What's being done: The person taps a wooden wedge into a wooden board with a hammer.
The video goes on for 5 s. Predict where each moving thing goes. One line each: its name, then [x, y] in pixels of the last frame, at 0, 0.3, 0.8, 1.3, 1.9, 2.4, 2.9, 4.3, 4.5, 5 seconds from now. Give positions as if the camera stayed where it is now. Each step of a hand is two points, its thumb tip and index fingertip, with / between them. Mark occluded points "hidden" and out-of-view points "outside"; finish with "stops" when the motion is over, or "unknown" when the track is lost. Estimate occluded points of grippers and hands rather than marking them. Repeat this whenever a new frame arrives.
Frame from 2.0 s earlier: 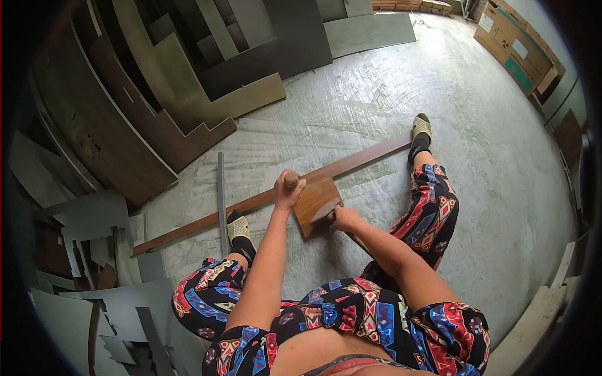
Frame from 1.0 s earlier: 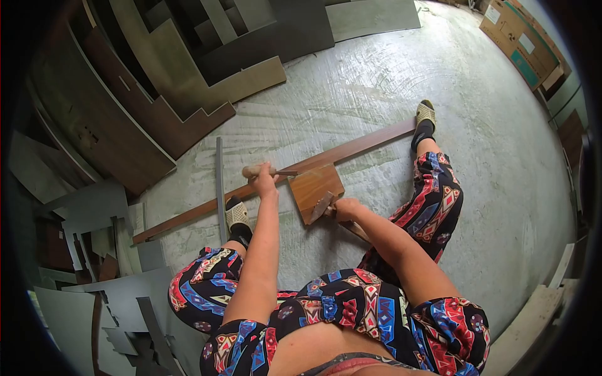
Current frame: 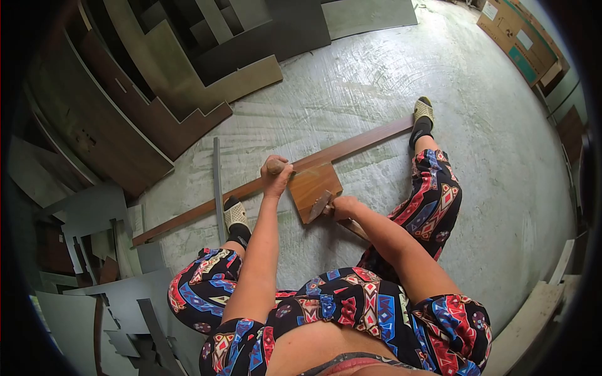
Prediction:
hammer with wooden handle: [335, 211] [335, 211] [335, 212] [334, 212] [334, 212] [334, 211] [334, 210] [323, 180] [318, 175] [312, 177]
wooden-handled chisel (wedge): [277, 168] [276, 168] [283, 170] [283, 169] [283, 170] [284, 170] [284, 170] [288, 168] stops
left hand: [290, 166]/[284, 162] [290, 165]/[285, 163] [297, 166]/[291, 164] [299, 164]/[292, 164] [298, 165]/[292, 164] [298, 165]/[291, 164] [298, 165]/[291, 164] [301, 165]/[294, 163] [305, 163]/[298, 161] [303, 163]/[298, 156]
right hand: [335, 220]/[338, 211] [335, 221]/[338, 212] [335, 220]/[337, 212] [338, 227]/[336, 213] [337, 226]/[336, 213] [336, 226]/[335, 213] [337, 216]/[336, 210] [316, 166]/[320, 182] [309, 164]/[313, 178] [304, 166]/[305, 177]

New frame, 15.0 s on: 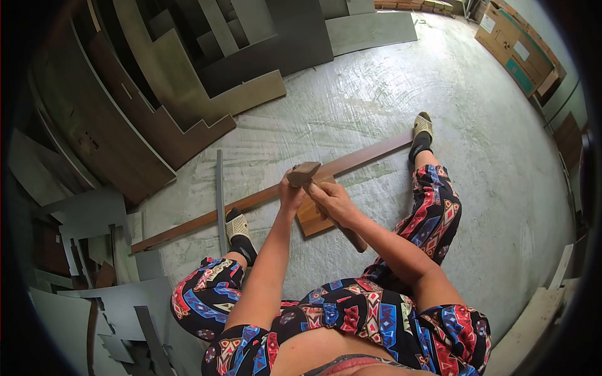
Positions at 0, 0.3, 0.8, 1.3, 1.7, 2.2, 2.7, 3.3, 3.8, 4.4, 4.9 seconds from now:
right hand: [311, 184]/[315, 201] [308, 186]/[314, 202] [310, 187]/[310, 198] [306, 194]/[311, 202] [310, 188]/[315, 202] [308, 189]/[314, 203] [311, 183]/[314, 200] [312, 186]/[312, 200] [310, 187]/[316, 203] [307, 190]/[315, 204] [320, 175]/[318, 194]

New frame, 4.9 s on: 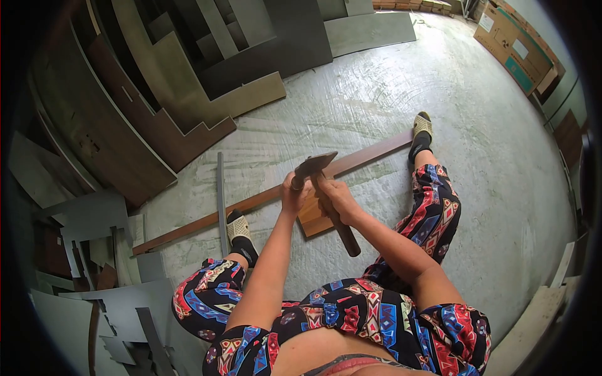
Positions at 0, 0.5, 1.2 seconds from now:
hammer with wooden handle: [325, 191] [340, 211] [355, 202]
right hand: [320, 176]/[318, 194] [325, 205]/[332, 209] [349, 211]/[357, 206]

